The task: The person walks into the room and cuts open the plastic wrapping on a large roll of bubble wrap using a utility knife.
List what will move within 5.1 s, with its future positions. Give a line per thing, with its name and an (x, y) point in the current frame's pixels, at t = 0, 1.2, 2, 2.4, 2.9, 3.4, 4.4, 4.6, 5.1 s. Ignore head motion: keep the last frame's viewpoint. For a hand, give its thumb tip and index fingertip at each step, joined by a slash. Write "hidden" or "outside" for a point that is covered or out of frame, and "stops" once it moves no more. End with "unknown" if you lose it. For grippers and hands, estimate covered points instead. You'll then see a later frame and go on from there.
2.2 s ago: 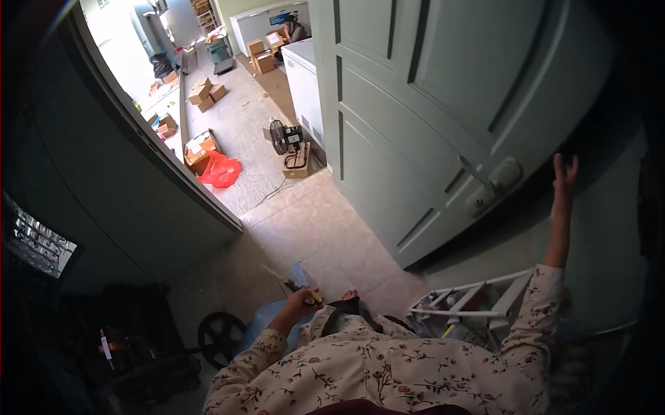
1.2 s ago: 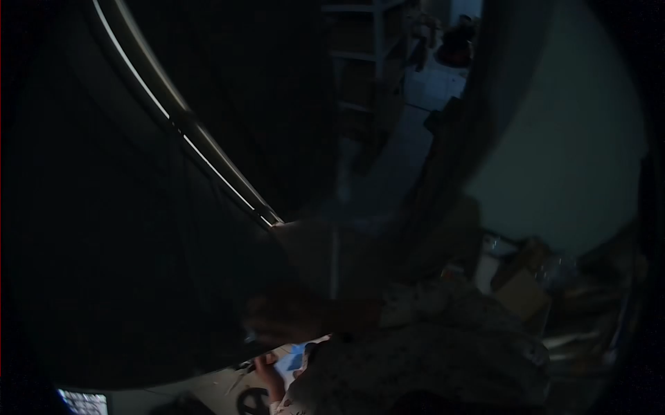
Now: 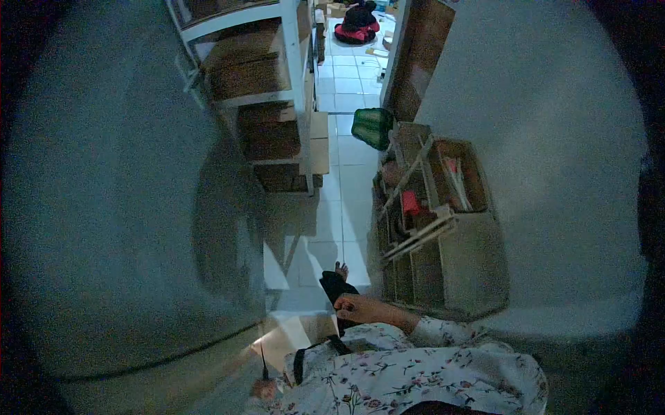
yellow and black scissors: (265, 371) (385, 81) (359, 33) (365, 24) (367, 11) (383, 9) (389, 31) (404, 19) (409, 15)
left hand: (266, 334)/(269, 340) (361, 66)/(358, 67) (341, 22)/(340, 25) (353, 16)/(351, 17) (362, 7)/(363, 12) (383, 8)/(383, 11) (391, 31)/(388, 33) (404, 19)/(403, 20) (409, 14)/(408, 15)
right hand: (338, 315)/(337, 306) (391, 82)/(392, 86) (365, 32)/(366, 34) (366, 22)/(367, 27) (371, 11)/(370, 13) (387, 9)/(388, 10) (432, 17)/(431, 18) (433, 13)/(432, 14) (425, 9)/(426, 10)

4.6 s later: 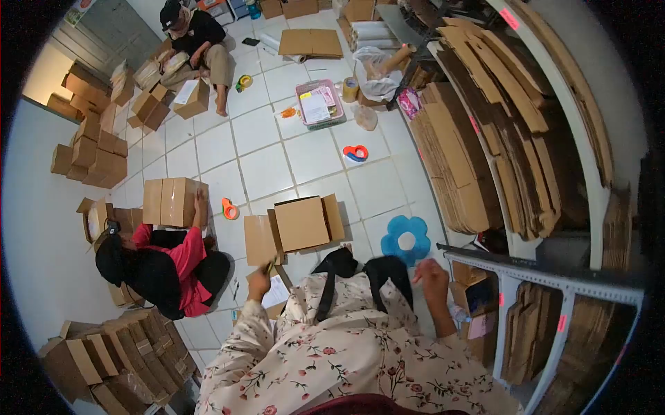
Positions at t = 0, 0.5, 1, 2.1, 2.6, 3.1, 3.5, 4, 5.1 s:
yellow and black scissors: (270, 266) (287, 195) (265, 152) hidden (344, 149) (396, 162) (399, 266) (344, 411) outside
yellow utility knife: hidden hidden hidden (231, 59) (212, 57) (228, 170) (292, 262) (273, 387) outside
left hand: (268, 271)/(267, 263) (286, 200)/(285, 201) (257, 157)/(260, 158) (240, 177)/(251, 186) (348, 145)/(354, 150) (398, 156)/(399, 162) (405, 271)/(404, 265) outside/(343, 408) outside
right hand: (425, 261)/(418, 271) (382, 105)/(389, 118) (284, 62)/(286, 68) (235, 61)/(236, 61) (214, 59)/(212, 61) (227, 156)/(229, 156) (293, 278)/(300, 277) (277, 389)/(278, 385) outside

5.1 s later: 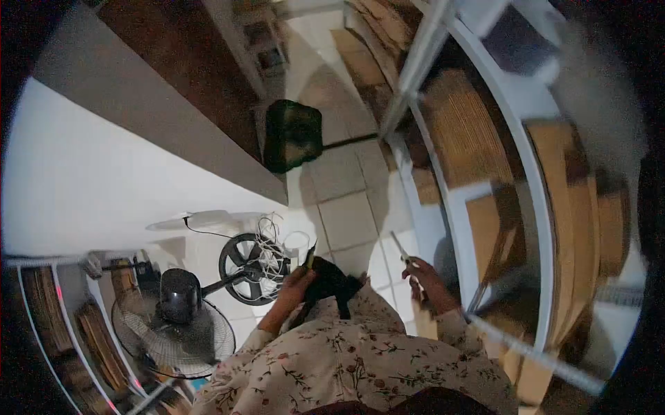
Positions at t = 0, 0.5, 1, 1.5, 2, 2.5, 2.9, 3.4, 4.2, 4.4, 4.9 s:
yellow and black scissors: (310, 258) (288, 96) (288, 5) outside outside outside outside outside outside stops
yellow utility knife: (405, 257) (352, 70) outside outside outside outside outside outside outside stops
left hand: (310, 275)/(313, 273) (288, 96)/(291, 100) (293, 2)/(291, 9) outside outside outside outside outside outside outside outside
right hand: (406, 265)/(401, 261) (356, 76)/(353, 74) outside outside outside outside outside outside outside stops

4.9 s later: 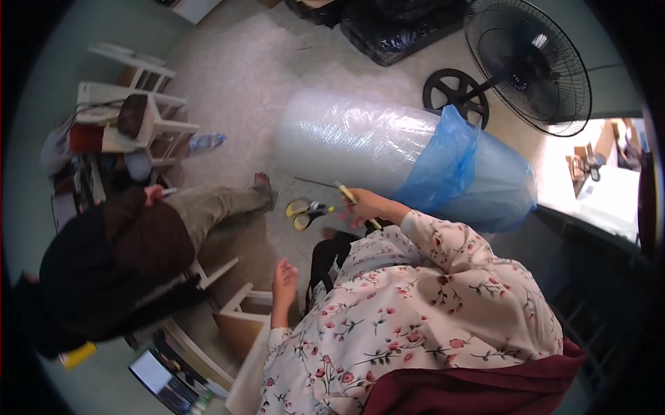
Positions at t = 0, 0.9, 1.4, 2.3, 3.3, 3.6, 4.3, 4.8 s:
yellow and black scissors: (313, 212) (408, 191) (421, 196) (370, 210) hidden hidden hidden hidden
yellow utility knife: (348, 195) (402, 225) (394, 220) (343, 217) (386, 158) (389, 160) (378, 163) (379, 165)
large bubble wrap roll in blue plastic: (405, 159) (405, 159) (405, 159) (382, 155) (411, 161) stops
left hand: (295, 269)/(285, 259) (255, 187)/(252, 194) (356, 125)/(358, 120) (356, 148)/(373, 140) (359, 156)/(378, 146) stops
right hand: (350, 211)/(350, 206) (395, 221)/(390, 218) (391, 212)/(388, 208) (354, 215)/(354, 214) (382, 161)/(385, 158) (386, 164)/(391, 160) (375, 170)/(377, 172) (377, 171)/(378, 173)

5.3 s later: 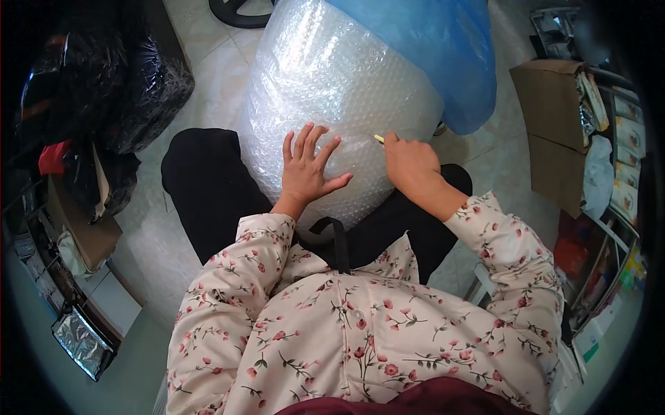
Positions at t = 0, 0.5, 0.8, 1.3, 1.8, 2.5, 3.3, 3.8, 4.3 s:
yellow utility knife: (380, 140) (415, 159) (414, 153) (391, 147) (369, 128) (373, 127) (396, 139) (392, 136) (418, 155)
large bubble wrap roll in blue plastic: (355, 73) (354, 81) (357, 85) (340, 88) (334, 87) (332, 94) stops
left hand: (349, 174)/(337, 140) (364, 172)/(341, 136) stops
right hand: (396, 153)/(399, 150) (424, 161)/(432, 178) (421, 160)/(419, 172) (402, 152)/(406, 155) (381, 137)/(389, 135) (393, 139)/(393, 135) (406, 149)/(407, 145) (407, 148)/(410, 143) (425, 162)/(435, 161)

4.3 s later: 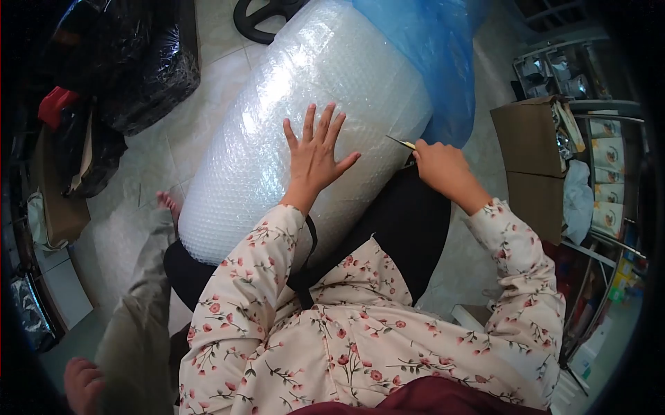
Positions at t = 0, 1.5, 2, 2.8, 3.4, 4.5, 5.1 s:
yellow utility knife: (409, 145) (350, 61) (359, 57) (361, 56) (371, 81) (402, 63) (407, 88)
large bubble wrap roll in blue plastic: (335, 99) (336, 49) (348, 36) (344, 31) (336, 40) (364, 5) (354, 2)
left hand: (358, 158)/(341, 117) (340, 111)/(317, 79) (345, 101)/(331, 78) (350, 96)/(334, 74) (352, 96)/(332, 74) (353, 98)/(325, 74) (354, 97)/(325, 76)
right hand: (417, 151)/(425, 153) (360, 67)/(360, 61) (363, 60)/(361, 55) (364, 65)/(366, 55) (378, 89)/(384, 86) (416, 70)/(409, 68) (419, 94)/(409, 91)

